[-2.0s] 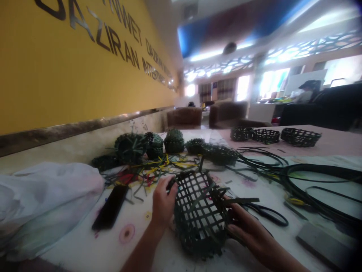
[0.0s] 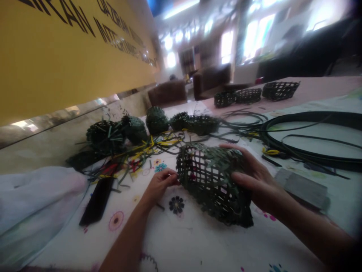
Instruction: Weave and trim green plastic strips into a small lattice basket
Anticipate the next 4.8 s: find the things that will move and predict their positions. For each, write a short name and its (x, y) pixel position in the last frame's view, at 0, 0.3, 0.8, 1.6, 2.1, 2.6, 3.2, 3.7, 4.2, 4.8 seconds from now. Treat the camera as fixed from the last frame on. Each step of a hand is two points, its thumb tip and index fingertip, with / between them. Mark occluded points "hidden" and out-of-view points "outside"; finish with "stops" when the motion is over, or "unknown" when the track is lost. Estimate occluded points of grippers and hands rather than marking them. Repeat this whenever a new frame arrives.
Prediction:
green woven lattice basket: (214, 184) (212, 186) (210, 189) (211, 189) (212, 186) (211, 187) (212, 186) (212, 187) (213, 186) (203, 173)
black-handled scissors: (270, 177) (270, 177) (270, 177) (270, 177) (270, 177) (270, 177) (270, 177) (270, 177) (270, 177) (241, 174)
left hand: (178, 175)/(178, 177) (180, 176)/(175, 179) (182, 178)/(173, 180) (184, 178)/(176, 179) (182, 176)/(181, 179) (182, 178)/(179, 177) (184, 176)/(175, 177) (186, 176)/(177, 176) (190, 172)/(180, 176) (163, 164)/(182, 168)
right hand: (231, 172)/(222, 148) (228, 180)/(218, 150) (224, 189)/(213, 156) (225, 190)/(216, 156) (225, 186)/(218, 155) (225, 186)/(218, 155) (223, 184)/(218, 154) (223, 184)/(218, 154) (225, 180)/(220, 152) (227, 155)/(213, 156)

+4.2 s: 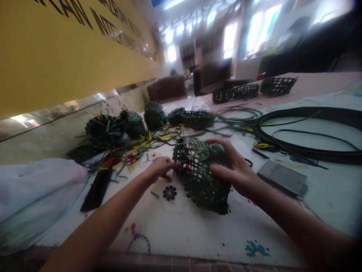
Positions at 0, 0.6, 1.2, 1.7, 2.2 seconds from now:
green woven lattice basket: (202, 174) (193, 163) (170, 153) (161, 149) (160, 150)
black-handled scissors: (248, 162) (229, 163) (219, 164) (218, 161) (207, 173)
left hand: (183, 163)/(174, 167) (157, 155)/(175, 159) (147, 152)/(148, 148) (149, 153)/(138, 147) (155, 157)/(138, 148)
right hand: (209, 166)/(207, 143) (214, 145)/(203, 147) (228, 168)/(222, 159) (228, 166)/(222, 159) (197, 182)/(191, 159)

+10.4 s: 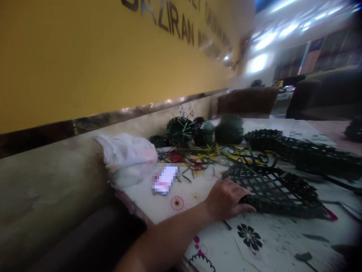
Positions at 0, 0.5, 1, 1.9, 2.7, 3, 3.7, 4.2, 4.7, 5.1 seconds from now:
green woven lattice basket: (271, 190) (290, 193) (304, 207) (303, 201) (313, 236) (314, 244) (308, 250) (270, 215) (245, 208) (250, 188)
left hand: (261, 215)/(248, 195) (265, 220)/(251, 202) (263, 220)/(255, 208) (260, 211)/(263, 209) (248, 196)/(251, 191) (242, 182)/(240, 177) (252, 195)/(262, 192) (235, 177)/(244, 177) (228, 172)/(237, 175) (232, 177)/(231, 168)

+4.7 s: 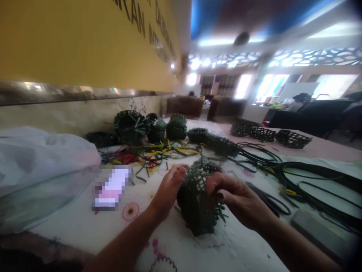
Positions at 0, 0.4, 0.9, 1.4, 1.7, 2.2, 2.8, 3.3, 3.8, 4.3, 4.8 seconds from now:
green woven lattice basket: (201, 196) (201, 177) (199, 173) (195, 170) (195, 171) (191, 168) (178, 164) (187, 165) (188, 165) (203, 173) (201, 172)
black-handled scissors: (265, 196) (265, 196) (265, 196) (265, 196) (265, 196) (265, 196) (256, 195) (250, 192) (257, 181) (238, 208) (236, 207)
left hand: (185, 166)/(190, 167) (187, 170)/(184, 161) (189, 175)/(184, 162) (199, 187)/(194, 173) (201, 189)/(196, 174) (193, 182)/(189, 169) (176, 167)/(169, 158) (174, 163)/(168, 155) (177, 166)/(169, 158) (192, 176)/(184, 165) (189, 174)/(181, 164)
right hand: (216, 194)/(211, 198) (210, 188)/(211, 201) (223, 173)/(210, 172) (232, 173)/(228, 177) (225, 192)/(214, 187) (235, 168)/(223, 164) (264, 199)/(254, 188) (253, 197)/(249, 186) (264, 191)/(241, 177) (239, 232)/(217, 193) (234, 228)/(217, 193)

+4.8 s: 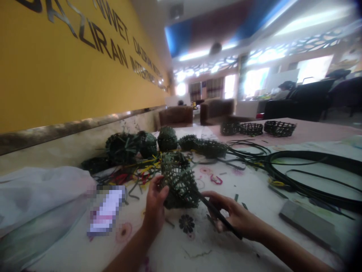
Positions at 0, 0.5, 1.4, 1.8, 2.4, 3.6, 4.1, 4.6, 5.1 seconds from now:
green woven lattice basket: (180, 181) (189, 191) (179, 183) (175, 180) (192, 191) (189, 197) (190, 196) stops
black-handled scissors: (213, 210) (214, 211) (219, 197) (233, 190) (239, 192) stops
left hand: (167, 186)/(162, 177) (178, 193)/(174, 184) (168, 186)/(163, 178) (167, 185)/(161, 177) (182, 203)/(178, 189) (184, 208)/(184, 200) (191, 217)/(184, 199) (191, 214)/(187, 198) (195, 218)/(189, 198)
right hand: (210, 231)/(199, 199) (213, 235)/(200, 193) (215, 201)/(211, 184) (238, 193)/(232, 185) (207, 197)/(205, 201) (181, 211)/(178, 201) (186, 212)/(183, 203) (190, 211)/(195, 213) (193, 212)/(201, 217)

